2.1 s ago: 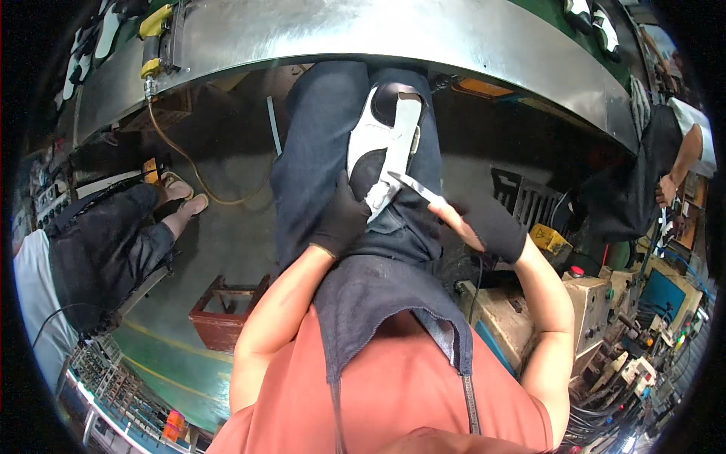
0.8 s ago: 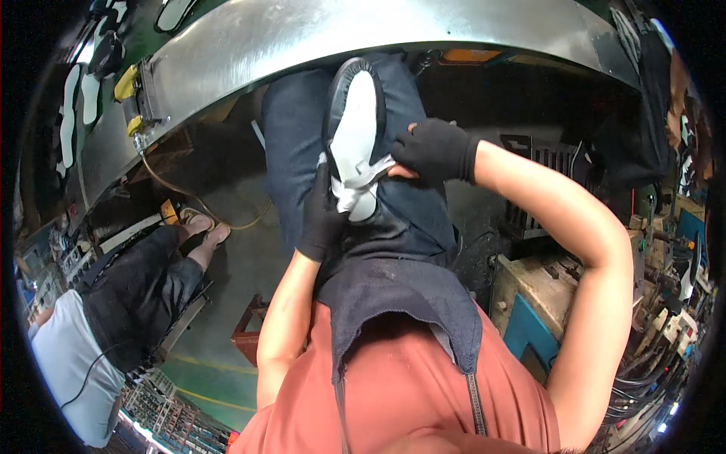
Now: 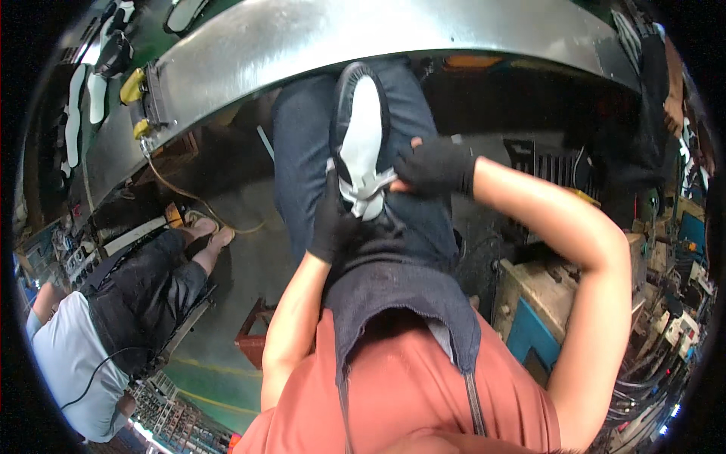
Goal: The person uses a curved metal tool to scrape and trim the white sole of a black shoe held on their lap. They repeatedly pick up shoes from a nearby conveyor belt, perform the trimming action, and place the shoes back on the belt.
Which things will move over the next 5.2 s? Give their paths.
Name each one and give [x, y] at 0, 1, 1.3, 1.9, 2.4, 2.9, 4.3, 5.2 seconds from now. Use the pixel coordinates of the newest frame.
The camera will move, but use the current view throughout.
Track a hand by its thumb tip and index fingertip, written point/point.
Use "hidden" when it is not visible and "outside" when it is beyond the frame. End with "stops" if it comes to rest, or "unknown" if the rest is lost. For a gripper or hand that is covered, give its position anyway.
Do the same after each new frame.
curved metal lasting pliers: [379, 184] [379, 171] [380, 180] [426, 207] [451, 164] [435, 175] [427, 149] [409, 191]
black and white shoe: [361, 138] [358, 141] [365, 145] [408, 158] [399, 168] outside outside outside
black and white shoe: hidden hidden hidden hidden hidden outside outside [339, 202]
left hand: [365, 199]/[334, 160] [316, 133]/[348, 132] [352, 151]/[348, 133] [373, 151]/[374, 144] [409, 193]/[381, 139] outside outside [325, 142]/[328, 134]
right hand: [393, 192]/[409, 173] [381, 160]/[387, 186] [397, 189]/[410, 179] [447, 221]/[457, 213] [455, 183]/[457, 193] [441, 171]/[427, 176] [436, 143]/[412, 164] [423, 214]/[412, 238]

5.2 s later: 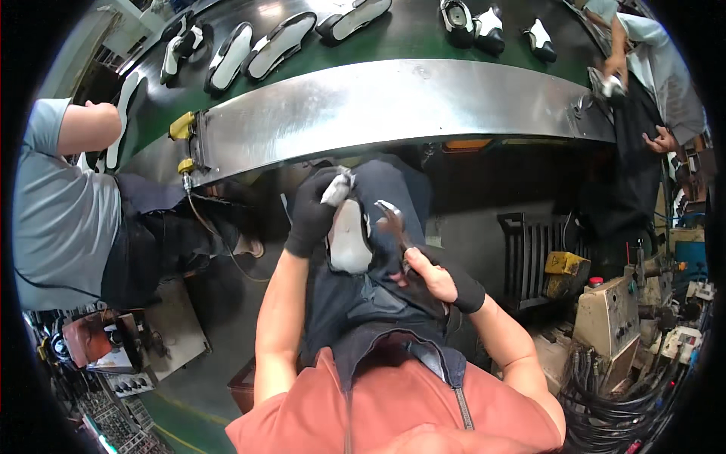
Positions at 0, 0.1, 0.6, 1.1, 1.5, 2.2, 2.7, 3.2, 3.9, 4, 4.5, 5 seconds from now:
curved metal lasting pliers: [399, 235] [376, 243] [380, 231] [365, 210] [359, 217] [370, 220] [379, 222] [384, 237] [386, 225] [372, 208] [395, 238] [359, 259]
black and white shoe: [347, 227] [347, 226] [348, 212] [343, 196] [342, 197] [363, 272] [344, 230] [364, 220] [360, 229] [355, 230] [362, 222] [359, 220]
left hand: [341, 194]/[344, 190] [334, 172]/[354, 180] [339, 170]/[369, 174] [336, 173]/[355, 168] [338, 172]/[360, 178] [349, 243]/[363, 233] [342, 207]/[329, 194] [373, 251]/[355, 230] [356, 220]/[339, 198] [357, 221]/[335, 200] [362, 252]/[362, 239] [377, 272]/[367, 246]
right hand: [408, 251]/[401, 274] [392, 248]/[374, 263] [391, 222]/[375, 238] [372, 229]/[367, 234] [360, 231]/[357, 235] [402, 320]/[403, 299] [386, 214]/[383, 247] [391, 240]/[400, 251] [394, 231]/[413, 243] [385, 221]/[404, 221] [399, 245]/[410, 265] [378, 263]/[390, 262]

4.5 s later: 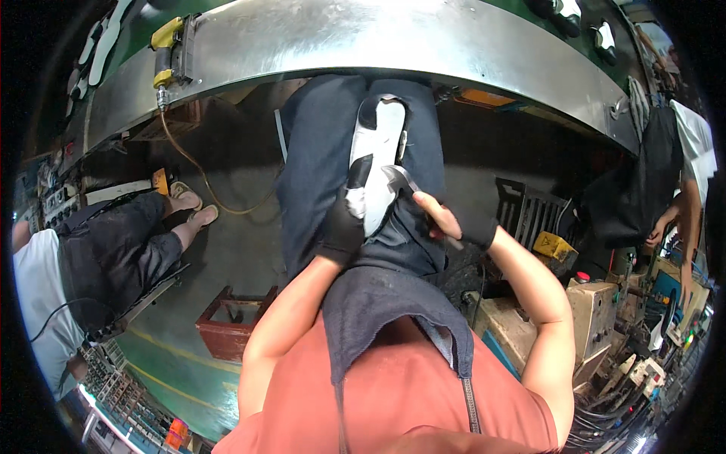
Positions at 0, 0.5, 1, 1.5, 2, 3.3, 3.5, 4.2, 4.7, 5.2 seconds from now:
curved metal lasting pliers: [408, 187] [365, 206] [457, 208] [392, 206] [399, 185] [419, 182] [432, 198] [421, 216] [425, 155] [425, 150]
black and white shoe: [375, 162] [376, 160] [331, 196] [402, 167] [390, 145] [385, 158] [387, 161] [381, 145] outside outside
left hand: [365, 195]/[365, 179] [380, 222]/[370, 189] [315, 200]/[301, 147] [384, 214]/[368, 176] [378, 173]/[352, 140] [362, 151]/[375, 131] [380, 142]/[371, 135] [401, 147]/[384, 99] outside outside
right hand: [414, 197]/[419, 221] [391, 217]/[401, 215] [461, 224]/[458, 237] [411, 214]/[426, 218] [414, 196]/[429, 207] [430, 201]/[443, 200] [445, 217]/[450, 224] [422, 224]/[407, 234] [431, 157]/[421, 171] [430, 152]/[416, 151]

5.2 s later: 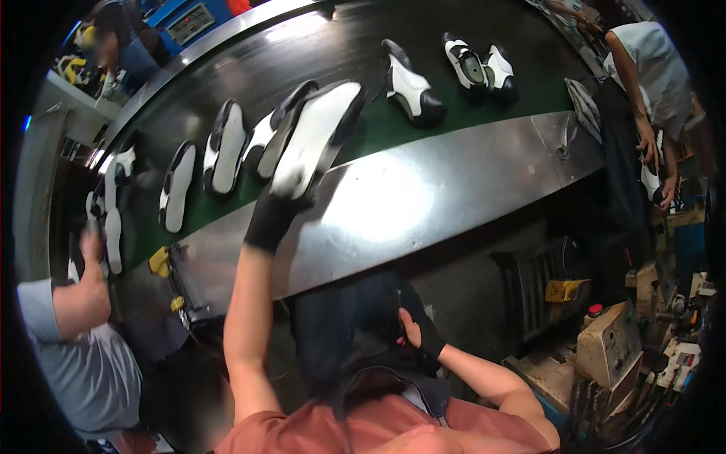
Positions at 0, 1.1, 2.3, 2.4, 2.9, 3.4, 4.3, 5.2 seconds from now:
curved metal lasting pliers: [400, 304] [373, 357] [371, 347] [357, 333] [364, 348] [389, 393] [367, 338] [381, 352]
black and white shoe: [318, 136] [350, 342] [353, 335] [348, 333] [353, 334] [361, 370] [356, 343] [366, 332]
left hand: [301, 190]/[301, 176] [303, 336]/[337, 328] [306, 313]/[339, 310] [309, 314]/[337, 308] [314, 320]/[338, 309] [316, 370]/[327, 339] [339, 345]/[326, 327] [360, 340]/[331, 322]
right hand: [403, 309]/[395, 305] [383, 351]/[362, 375] [375, 349]/[376, 373] [367, 350]/[370, 359] [368, 349]/[364, 367] [379, 396]/[368, 384] [367, 336]/[371, 354] [397, 369]/[407, 354]

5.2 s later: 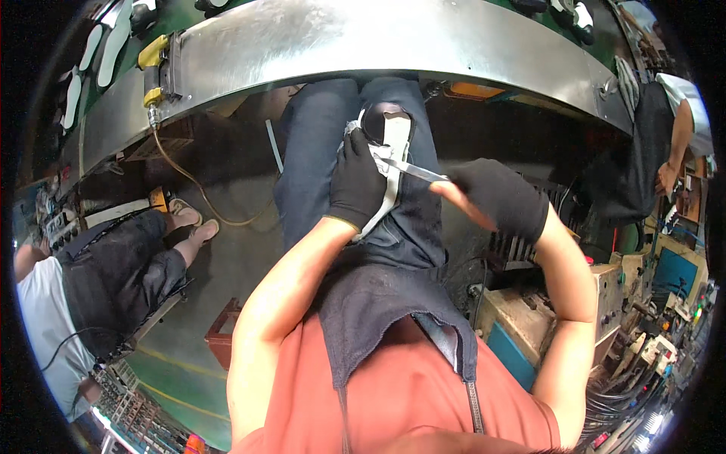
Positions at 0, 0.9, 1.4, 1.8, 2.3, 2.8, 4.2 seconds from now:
curved metal lasting pliers: [414, 171] [407, 193] [478, 207] [388, 214] [393, 193] [381, 208] [417, 178]
black and white shoe: [380, 168] [374, 156] [317, 136] [419, 168] [410, 156] [409, 160] [419, 172]
left hand: [379, 163]/[353, 129] [390, 216]/[366, 178] [357, 156]/[329, 109] [393, 220]/[371, 180] [362, 175]/[349, 147] [352, 165]/[353, 150] [383, 167]/[375, 143]
right hand: [433, 195]/[441, 187] [415, 208]/[423, 214] [479, 223]/[464, 242] [413, 220]/[423, 216] [408, 201]/[427, 194] [396, 222]/[408, 215] [432, 198]/[432, 198]

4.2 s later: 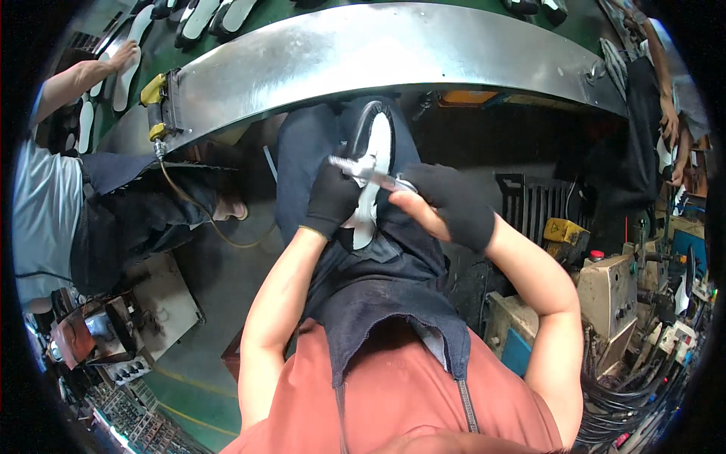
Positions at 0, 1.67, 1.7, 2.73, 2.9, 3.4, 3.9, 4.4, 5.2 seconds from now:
curved metal lasting pliers: [383, 180] [398, 190] [390, 194] [373, 193] [372, 196] [358, 175] [360, 182] [371, 179] [387, 175]
black and white shoe: [369, 170] outside stops
black and white shoe: hidden [343, 185] [345, 185] [342, 177] [333, 176] [337, 174] [336, 175] [365, 244] [363, 183]
left hand: [364, 178]/[355, 157] [348, 146]/[347, 135] [350, 138]/[352, 133] [309, 123]/[347, 132] [307, 129]/[342, 138] [310, 121]/[338, 123] [316, 127]/[341, 131] [337, 224]/[341, 201] [346, 202]/[340, 179]
right hand: [396, 196]/[404, 198] [414, 204]/[399, 234] [409, 206]/[393, 233] [381, 191]/[355, 203] [379, 197]/[357, 219] [368, 188]/[364, 213] [360, 196]/[353, 217] [387, 306]/[383, 288] [393, 172]/[381, 193]

